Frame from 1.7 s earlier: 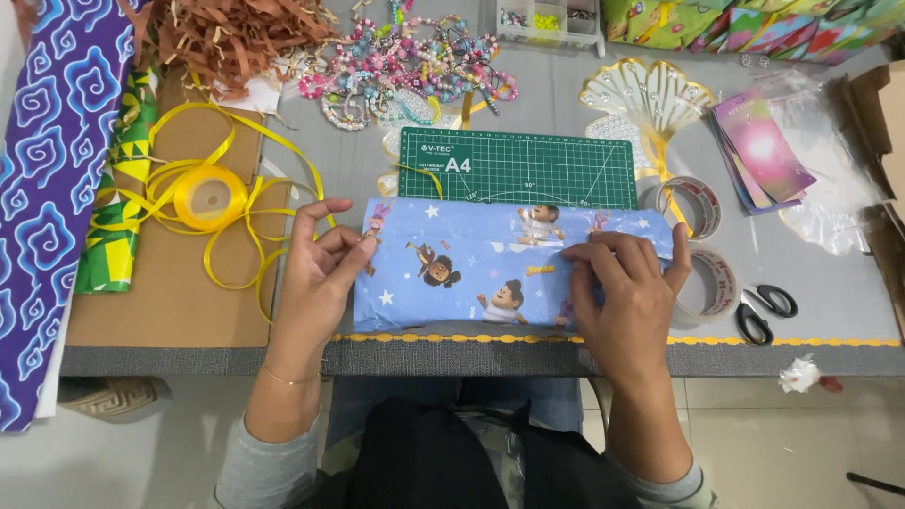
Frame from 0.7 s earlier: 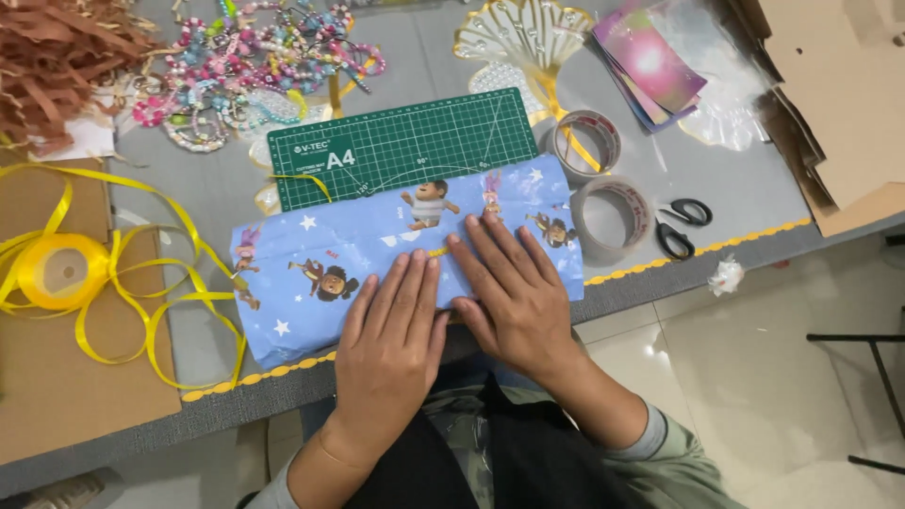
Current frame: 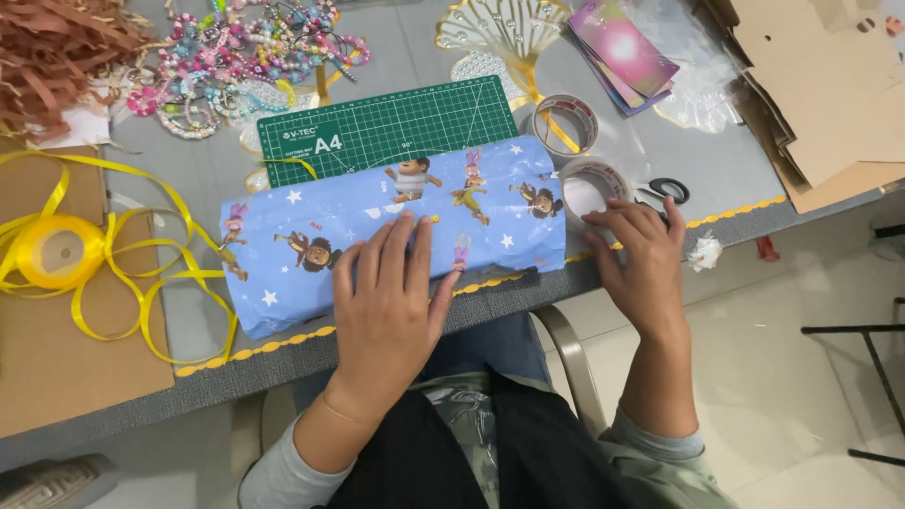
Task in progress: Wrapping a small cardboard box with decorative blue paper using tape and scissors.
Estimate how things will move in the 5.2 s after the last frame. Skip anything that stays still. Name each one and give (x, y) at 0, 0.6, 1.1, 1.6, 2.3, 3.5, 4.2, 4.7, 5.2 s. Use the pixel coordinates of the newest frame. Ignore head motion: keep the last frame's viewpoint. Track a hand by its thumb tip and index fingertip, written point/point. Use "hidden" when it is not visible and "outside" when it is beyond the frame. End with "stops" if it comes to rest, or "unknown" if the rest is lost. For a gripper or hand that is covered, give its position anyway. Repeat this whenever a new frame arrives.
box wrapped in blue cartoon paper: (393, 233) (393, 235) (391, 236) (387, 235) (377, 269) (382, 282) stops
clear tape roll: (593, 192) (552, 203) hidden hidden (572, 303) (452, 446) (462, 418) (455, 423) (456, 428)
thin whitish tape roll: (563, 127) (563, 127) (561, 124) (587, 104) (449, 222) stops
left hand: (457, 267)/(427, 224) (458, 272)/(435, 229) (452, 273)/(429, 230) (447, 268)/(424, 224) (452, 326)/(429, 278) (397, 461)/(461, 404) (455, 472)/(462, 442) (450, 470)/(457, 441) (458, 498)/(457, 467)
right hand: (597, 233)/(590, 221) (566, 242)/(565, 237) (584, 161)/(581, 137) (615, 145)/(612, 160) (575, 267)/(556, 259) (462, 406)/(460, 395) (462, 376)/(470, 359) (467, 441)/(450, 444) (509, 437)/(507, 426)

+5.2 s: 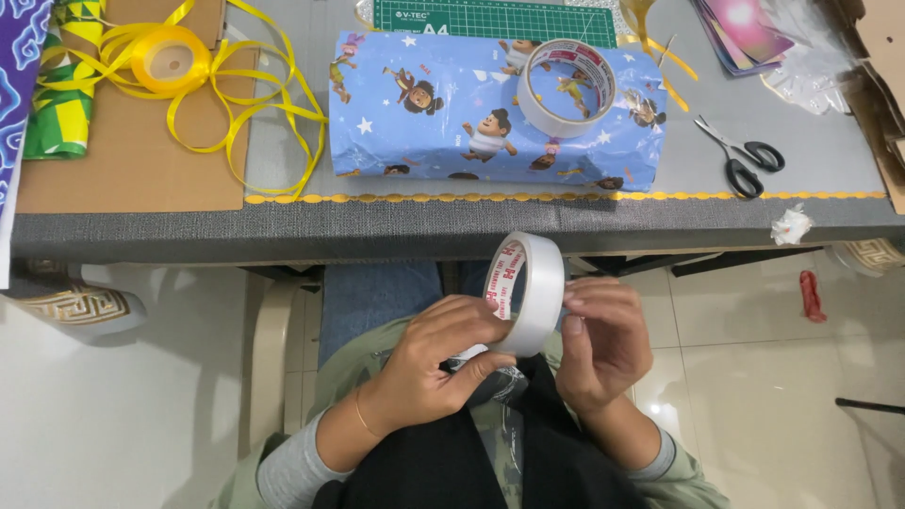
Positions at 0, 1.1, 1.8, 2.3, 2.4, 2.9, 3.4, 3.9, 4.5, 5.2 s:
clear tape roll: (523, 294) (508, 280) (523, 293) (505, 289) (502, 289) (489, 287) (490, 288) (491, 284) (491, 283) (495, 240)
left hand: (512, 362)/(514, 337) (510, 328)/(518, 323) (510, 353)/(514, 330) (485, 342)/(510, 313) (485, 342)/(511, 314) (485, 341)/(511, 311) (486, 340)/(511, 311) (486, 337)/(510, 308) (495, 339)/(518, 305) (498, 287)/(519, 257)
right hand: (575, 319)/(572, 310) (543, 327)/(523, 310) (573, 286)/(519, 293) (552, 314)/(561, 299) (546, 314)/(559, 301) (540, 311)/(549, 307) (541, 313)/(550, 303) (544, 310)/(549, 303) (555, 301)/(559, 304) (553, 271)/(559, 257)

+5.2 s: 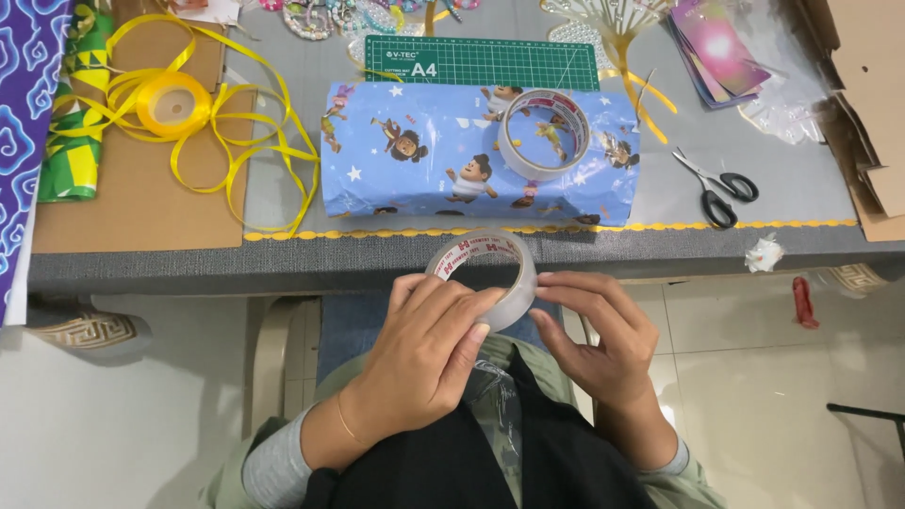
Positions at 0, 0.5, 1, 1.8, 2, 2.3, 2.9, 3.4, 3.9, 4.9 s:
clear tape roll: (481, 280) (480, 265) (487, 263) (484, 253) (485, 251) (484, 254) (486, 258) (491, 252) (480, 241) (483, 253)
left hand: (482, 327)/(502, 297) (486, 308)/(505, 280) (485, 297)/(501, 276) (476, 281)/(493, 262) (477, 281)/(492, 261) (480, 287)/(496, 266) (482, 297)/(497, 273) (480, 299)/(489, 276) (492, 249)/(495, 226) (495, 231)/(488, 234)
right hand: (535, 308)/(540, 295) (531, 281)/(539, 280) (532, 269)/(541, 273) (532, 262)/(531, 263) (543, 258)/(525, 259) (526, 262)/(524, 259) (535, 269)/(558, 260) (535, 244)/(550, 253) (510, 250)/(523, 256) (468, 293)/(490, 205)

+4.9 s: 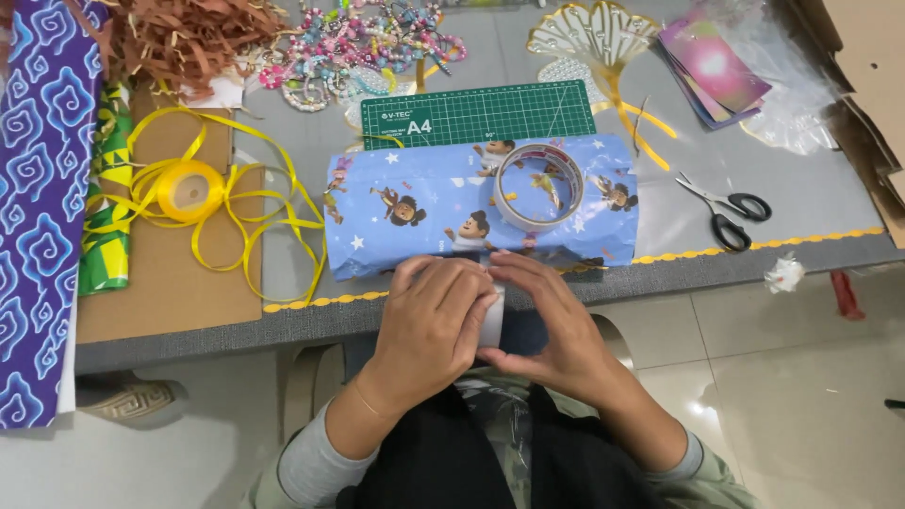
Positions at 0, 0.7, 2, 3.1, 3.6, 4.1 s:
clear tape roll: (488, 314) (487, 322) (479, 340) (478, 346) (696, 181) (682, 182)
black-handled scissors: (723, 211) (722, 209) (553, 304) (533, 361) (699, 172) (712, 175)
left hand: (496, 294)/(491, 294) (491, 297)/(485, 306) (497, 280)/(490, 284) (471, 300)/(470, 303) (437, 289)/(442, 288) (434, 243)/(446, 247)
right hand: (477, 351)/(490, 267) (747, 235)/(739, 212) (578, 319)/(555, 279) (500, 370)/(526, 336) (708, 200)/(701, 164) (711, 192)/(723, 171)

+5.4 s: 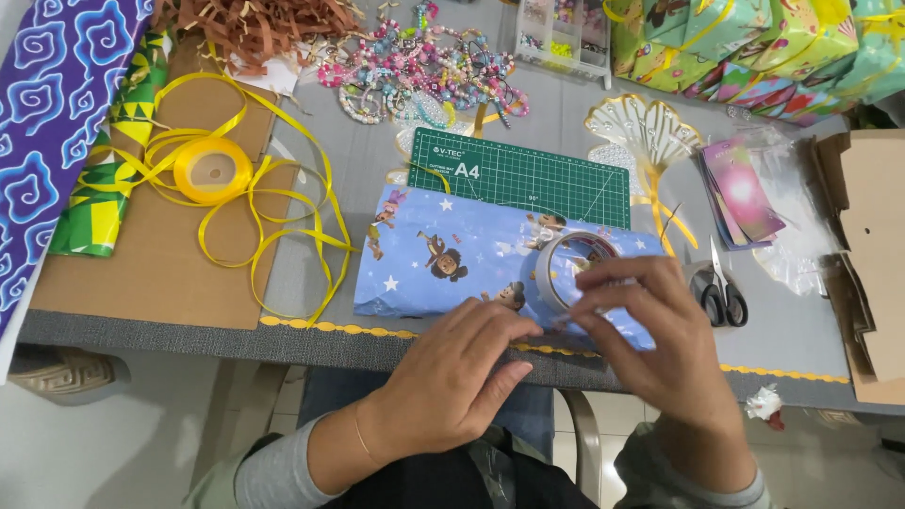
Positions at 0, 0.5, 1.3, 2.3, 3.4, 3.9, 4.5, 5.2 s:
thin whitish tape roll: (577, 271) (577, 271) (577, 271) (577, 271) (659, 199) (654, 205) stops
left hand: (529, 360)/(535, 336) (529, 350)/(526, 285) (521, 344)/(526, 284) (505, 331)/(527, 289) (557, 326)/(537, 260) (509, 379)/(511, 354) (448, 305)/(453, 250) (435, 341)/(453, 284)
right hand: (580, 309)/(578, 308) (526, 250)/(527, 254) (517, 252)/(525, 248) (529, 215)/(532, 200) (632, 212)/(658, 173) (635, 227)/(607, 206) (597, 315)/(571, 315) (578, 353)/(574, 307)

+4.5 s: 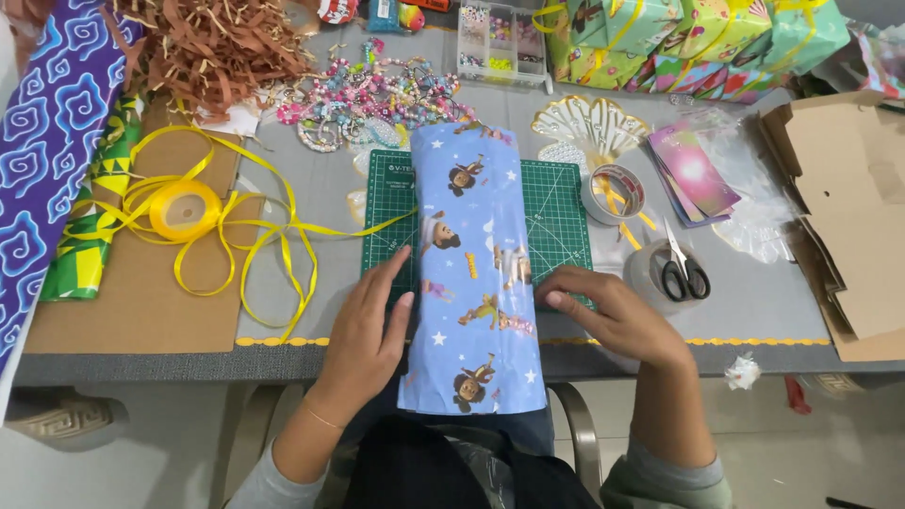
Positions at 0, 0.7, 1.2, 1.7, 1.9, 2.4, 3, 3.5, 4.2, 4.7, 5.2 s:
left hand: (407, 298)/(408, 248) (402, 336)/(409, 278) (411, 345)/(426, 290) (424, 342)/(428, 284) (429, 331)/(424, 273) (399, 331)/(393, 275) (435, 384)/(407, 322) (452, 399)/(412, 345) (446, 402)/(432, 339) (440, 345)/(426, 301) (454, 334)/(464, 295)
right hand: (551, 294)/(531, 298) (544, 335)/(535, 291) (533, 343)/(531, 296) (532, 343)/(530, 294) (529, 345)/(527, 296) (556, 343)/(544, 291) (463, 379)/(444, 358) (510, 418)/(520, 375) (525, 354)/(526, 335) (510, 343)/(515, 340) (491, 344)/(505, 336)

